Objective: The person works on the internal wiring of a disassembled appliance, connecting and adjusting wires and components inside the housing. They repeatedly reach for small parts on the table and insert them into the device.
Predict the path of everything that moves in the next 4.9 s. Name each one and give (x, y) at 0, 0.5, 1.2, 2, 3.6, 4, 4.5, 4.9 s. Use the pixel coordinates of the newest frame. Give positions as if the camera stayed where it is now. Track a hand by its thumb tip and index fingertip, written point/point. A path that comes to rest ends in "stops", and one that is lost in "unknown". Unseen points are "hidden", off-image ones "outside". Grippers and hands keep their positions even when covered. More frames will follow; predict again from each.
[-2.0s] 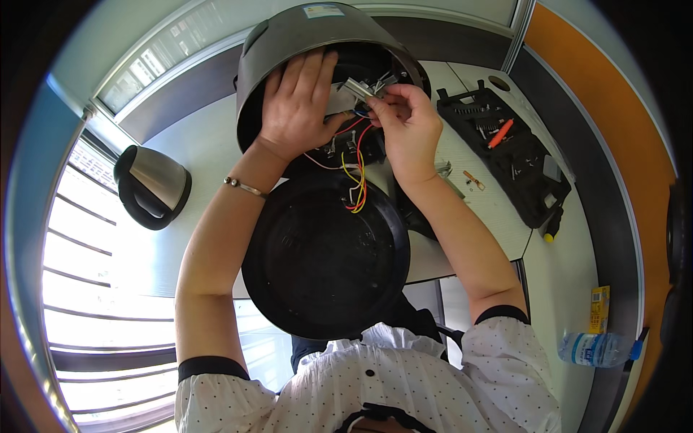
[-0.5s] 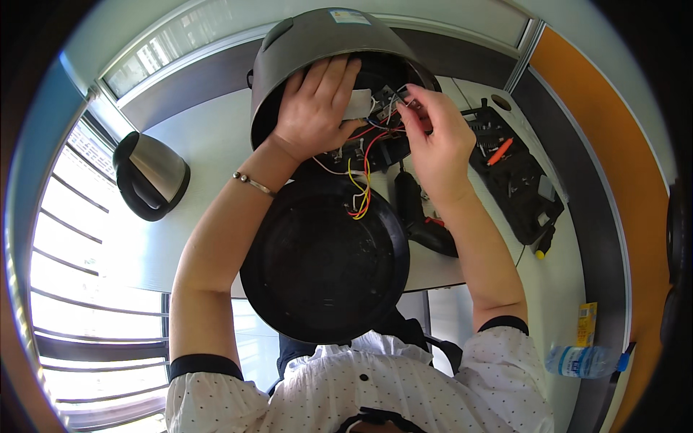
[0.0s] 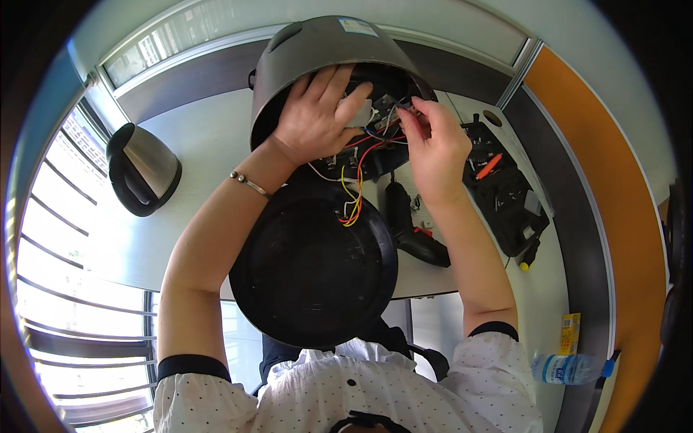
gray cooker housing: (338, 92) (340, 91) (341, 92) (352, 94) (371, 99) (363, 100) (372, 101) (376, 103)
silver metal channel bracket: (403, 106) (401, 103) (432, 127) hidden hidden hidden (492, 156) (446, 207)
left hand: (356, 129)/(373, 88) (359, 127)/(385, 104) (348, 125)/(370, 99) (342, 124)/(365, 98) (365, 140)/(390, 119) (364, 136)/(393, 116) (371, 137)/(388, 86) (371, 135)/(387, 84)
right hand: (403, 112)/(415, 104) (402, 111)/(416, 103) (408, 127)/(424, 111) (405, 112)/(423, 89) (433, 134)/(451, 108) (415, 145)/(437, 123) (457, 140)/(466, 142) (449, 198)/(451, 194)

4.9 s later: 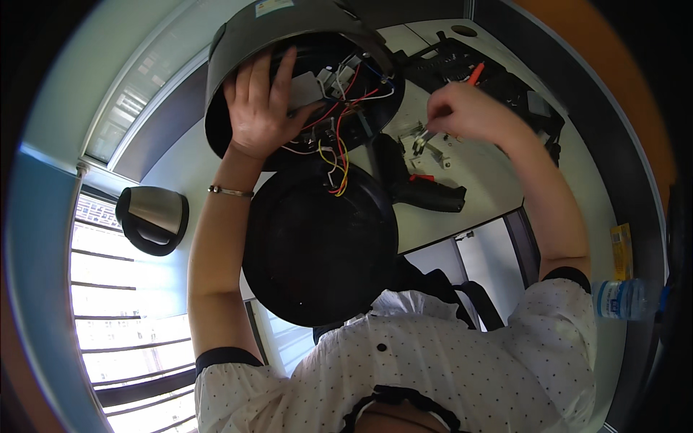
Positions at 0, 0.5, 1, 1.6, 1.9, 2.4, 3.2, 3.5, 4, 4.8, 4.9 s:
left hand: (319, 100)/(296, 50) (321, 101)/(297, 51) (317, 103)/(295, 52) (315, 107)/(304, 55) (314, 114)/(311, 50) (345, 93)/(339, 50) (354, 72)/(349, 54) (358, 75)/(347, 59) (324, 94)/(320, 56) (328, 80)/(295, 34) (329, 79)/(294, 33)
right hand: (432, 128)/(434, 124) (432, 141)/(430, 132) (372, 68)/(377, 30) (381, 55)/(366, 24) (380, 55)/(363, 23) (378, 57)/(361, 24) (380, 67)/(375, 28) (378, 67)/(372, 33) (387, 72)/(385, 38) (391, 71)/(392, 39) (388, 67)/(393, 36)

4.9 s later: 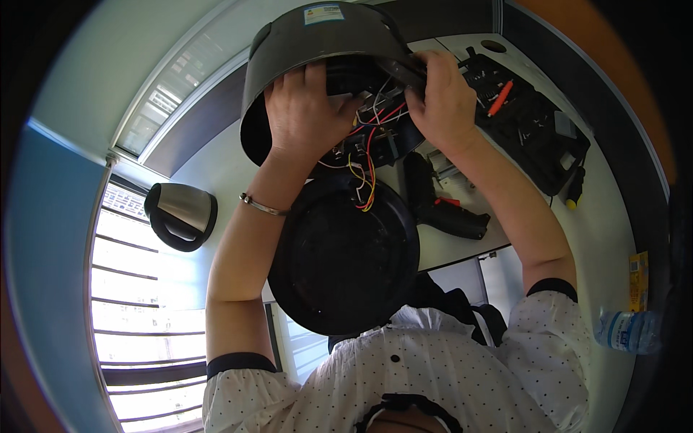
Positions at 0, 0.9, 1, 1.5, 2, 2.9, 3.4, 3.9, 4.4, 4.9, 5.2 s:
gray cooker housing: (330, 84) (335, 82) (336, 83) (338, 82) (336, 85) (333, 86) (337, 85) (339, 84) (340, 83) (338, 84) (344, 88)
left hand: (356, 96)/(321, 49) (356, 94)/(315, 43) (356, 93)/(315, 44) (359, 91)/(314, 46) (360, 91)/(312, 45) (357, 89)/(308, 44) (359, 89)/(313, 42) (357, 87)/(317, 41) (357, 85)/(315, 42) stops
right hand: (414, 85)/(417, 54) (411, 87)/(417, 55) (413, 86)/(419, 55) (415, 81)/(419, 54) (413, 78)/(419, 54) (410, 71)/(413, 43) (416, 72)/(420, 46) (412, 72)/(417, 44) (410, 68)/(413, 43) (401, 71)/(406, 35) (407, 77)/(411, 39)

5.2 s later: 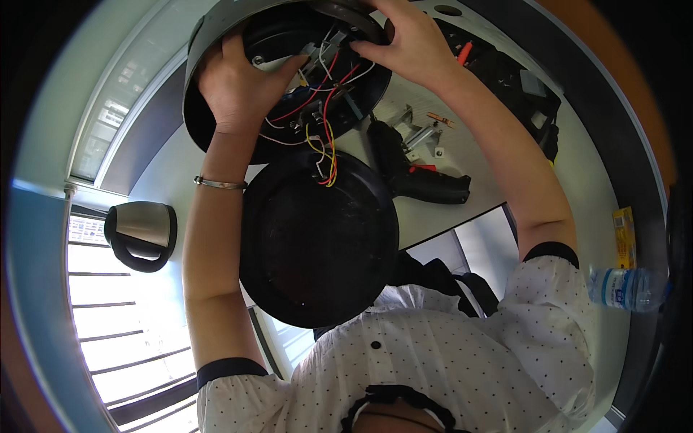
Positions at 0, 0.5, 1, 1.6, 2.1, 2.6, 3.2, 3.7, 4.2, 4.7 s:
gray cooker housing: (287, 65) (289, 66) (295, 70) (291, 72) (291, 75) (286, 60) (279, 53) (272, 57) stops
small white ceramic block: (439, 152) (439, 152) (439, 152) (449, 150) (449, 149) (449, 146) (328, 59) (305, 57) (311, 56) (310, 54)
left hand: (300, 55)/(252, 18) (308, 54)/(261, 15) (309, 52)/(259, 15) (298, 57)/(253, 15) (293, 60)/(247, 20) (307, 57)/(258, 19) (310, 59)/(261, 22) (311, 59)/(266, 28) stops
right hand: (358, 44)/(359, 3) (432, 104)/(429, 90) (449, 156)/(441, 141) (457, 153)/(450, 148) (457, 155)/(451, 140) (454, 155)/(451, 147) (362, 64)/(355, 53) (339, 54)/(339, 48) (342, 53)/(343, 46) (342, 49)/(343, 42)

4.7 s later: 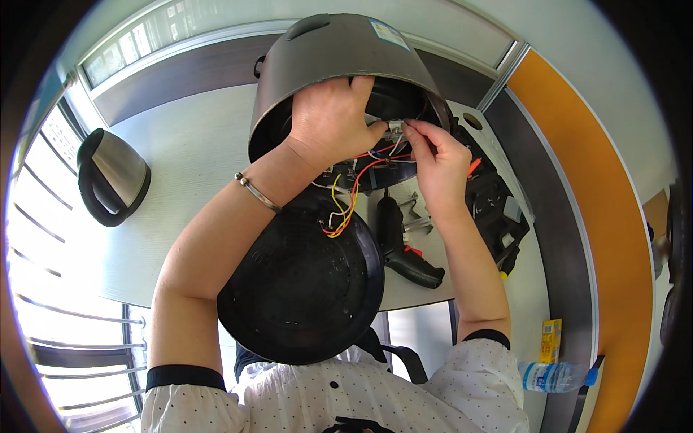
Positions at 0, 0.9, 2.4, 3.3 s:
gray cooker housing: (350, 97) (352, 98) (353, 115) (355, 117)
small white ceramic block: (396, 127) (398, 128) (393, 193) hidden
left hand: (377, 119)/(367, 78) (378, 119)/(368, 79) (373, 122)/(361, 69) (375, 118)/(368, 60)
right hand: (406, 130)/(409, 124) (397, 141)/(408, 127) (394, 199)/(396, 196) (370, 205)/(357, 193)

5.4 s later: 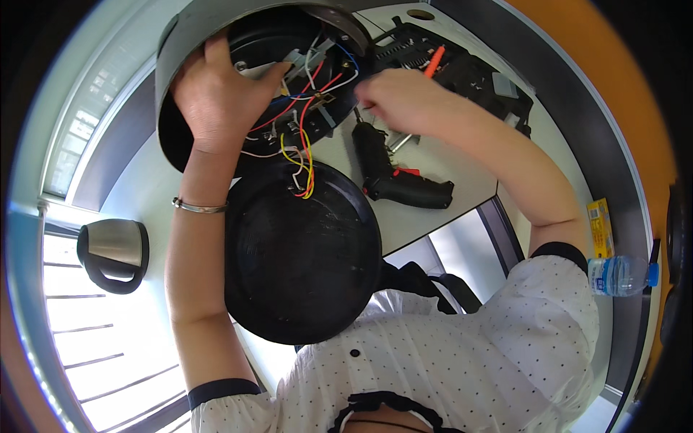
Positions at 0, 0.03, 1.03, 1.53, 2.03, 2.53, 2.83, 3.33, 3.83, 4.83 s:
gray cooker housing: (263, 74) (262, 74) (270, 77) (265, 65) (266, 66) (270, 73) (270, 74) (271, 73) (269, 71) (256, 60)
silver metal channel bracket: (401, 142) (401, 142) (401, 142) (401, 142) (401, 142) (401, 142) (393, 150) (394, 146) (406, 127) (316, 55)
small white ceramic block: (374, 107) (374, 107) (394, 105) (394, 105) (394, 105) (394, 105) (394, 105) (394, 105) (394, 105) hidden
right hand: (379, 114)/(374, 108) (391, 113)/(386, 107) (431, 127)/(427, 118) (425, 129)/(423, 123) (432, 128)/(429, 122) (409, 157)/(401, 152) (401, 166)/(394, 158) (400, 160)/(396, 151) (401, 133)/(400, 122) (313, 59)/(321, 54)

